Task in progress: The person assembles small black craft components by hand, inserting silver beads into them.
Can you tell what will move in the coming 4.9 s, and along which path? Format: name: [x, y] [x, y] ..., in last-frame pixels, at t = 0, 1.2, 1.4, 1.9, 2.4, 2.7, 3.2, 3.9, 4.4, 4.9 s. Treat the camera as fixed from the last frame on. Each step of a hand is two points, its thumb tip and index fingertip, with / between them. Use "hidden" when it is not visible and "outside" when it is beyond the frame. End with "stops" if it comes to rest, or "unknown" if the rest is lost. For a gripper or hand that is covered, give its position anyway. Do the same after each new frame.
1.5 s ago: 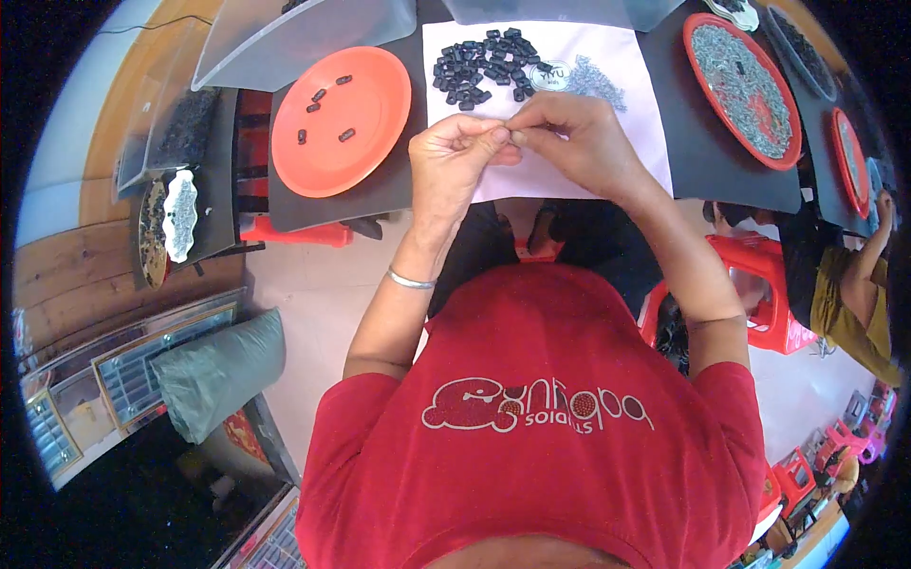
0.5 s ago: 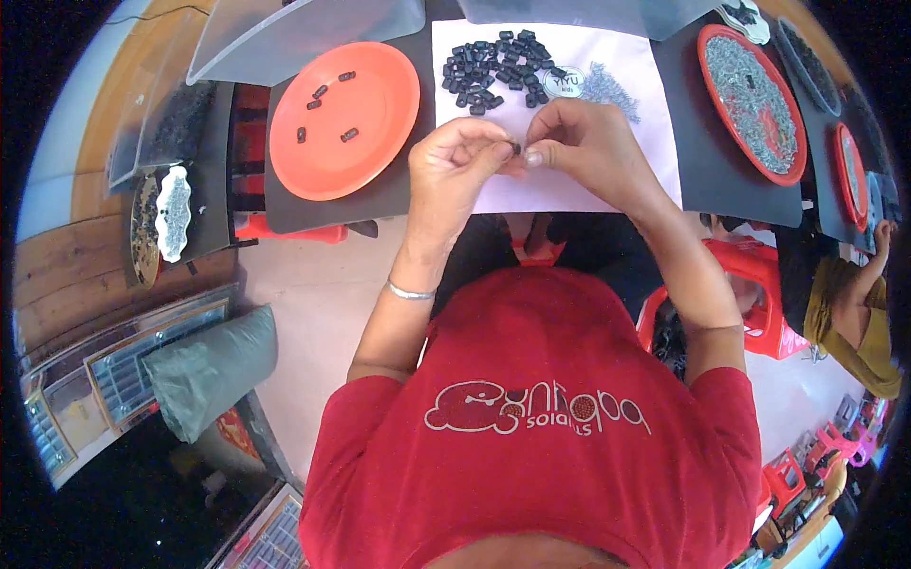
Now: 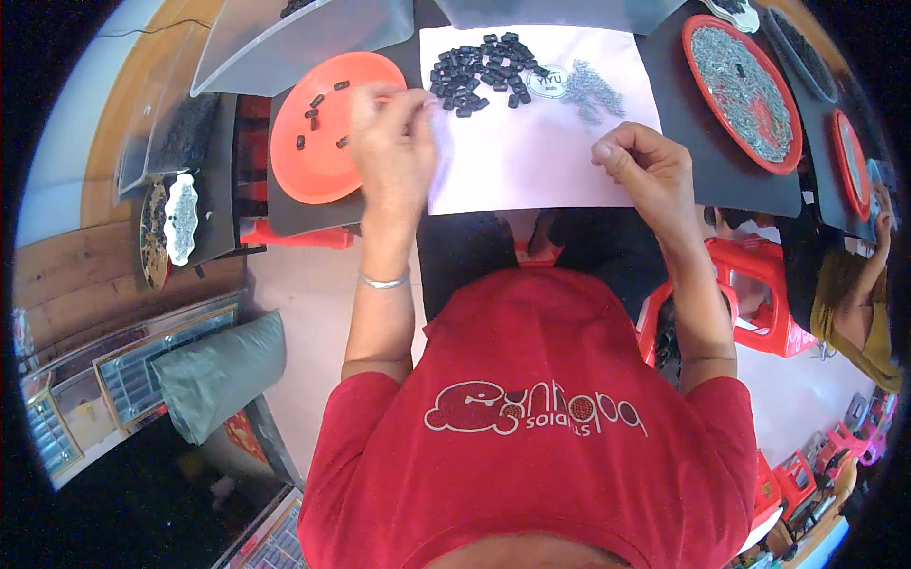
black plastic barrel housing: hidden [486, 123] [488, 125] [505, 128] [516, 133] [532, 160] [519, 178] [513, 168] [483, 140] [486, 140]
small silver spring insert: hidden hidden [551, 125] [514, 131] [523, 138] hidden hidden hidden hidden hidden
small black plastic plunger: hidden hidden hidden hidden hidden hidden hidden [501, 111] [502, 132] [496, 134]
left hand: [429, 111]/[426, 98] [468, 119]/[488, 111] [468, 119]/[485, 117] [485, 120]/[505, 116] [496, 131]/[511, 127] [521, 161]/[528, 150] [511, 184]/[516, 174] [504, 173]/[512, 165] [466, 146]/[478, 132] [468, 144]/[482, 133]
right hand: [596, 152]/[599, 154] [578, 127]/[582, 123] [560, 126]/[562, 122] [525, 137]/[526, 137] [538, 140]/[542, 138] [545, 158]/[554, 151] [495, 108]/[487, 97] [513, 116]/[498, 106] [508, 133]/[497, 122] [505, 136]/[498, 128]

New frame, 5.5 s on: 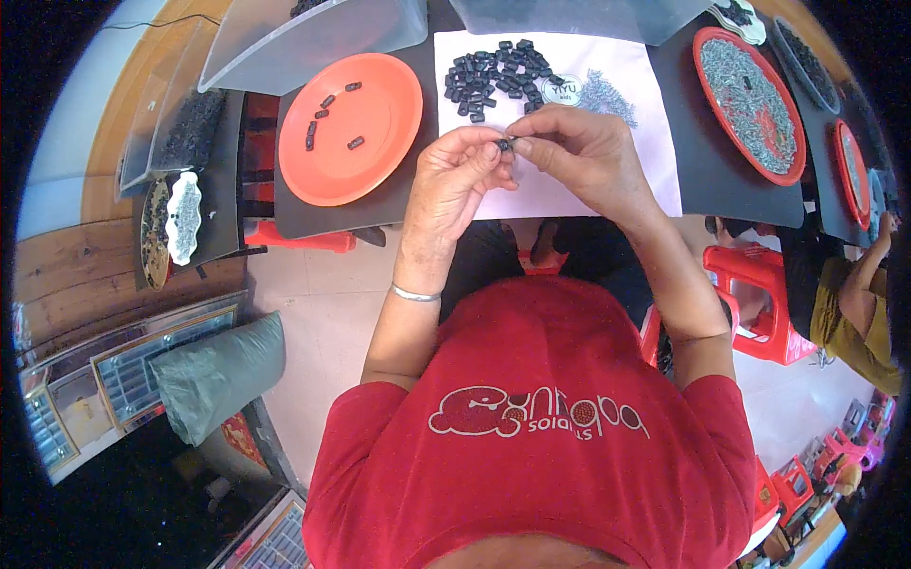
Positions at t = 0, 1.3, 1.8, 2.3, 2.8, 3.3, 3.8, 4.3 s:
black plastic barrel housing: [503, 145] [519, 155] [524, 160] [517, 157] [509, 150] [500, 143] [507, 154] [500, 153]
left hand: [487, 149]/[497, 135] [506, 157]/[510, 149] [516, 160]/[517, 155] [512, 157]/[510, 152] [500, 147]/[499, 147] [481, 134]/[492, 136] [490, 145]/[502, 144] [484, 145]/[500, 150]
right hand: [523, 147]/[515, 134] [534, 160]/[529, 150] [536, 164]/[535, 153] [535, 161]/[528, 152] [518, 152]/[517, 145] [520, 149]/[516, 138] [522, 140]/[511, 133] [515, 142]/[508, 135]

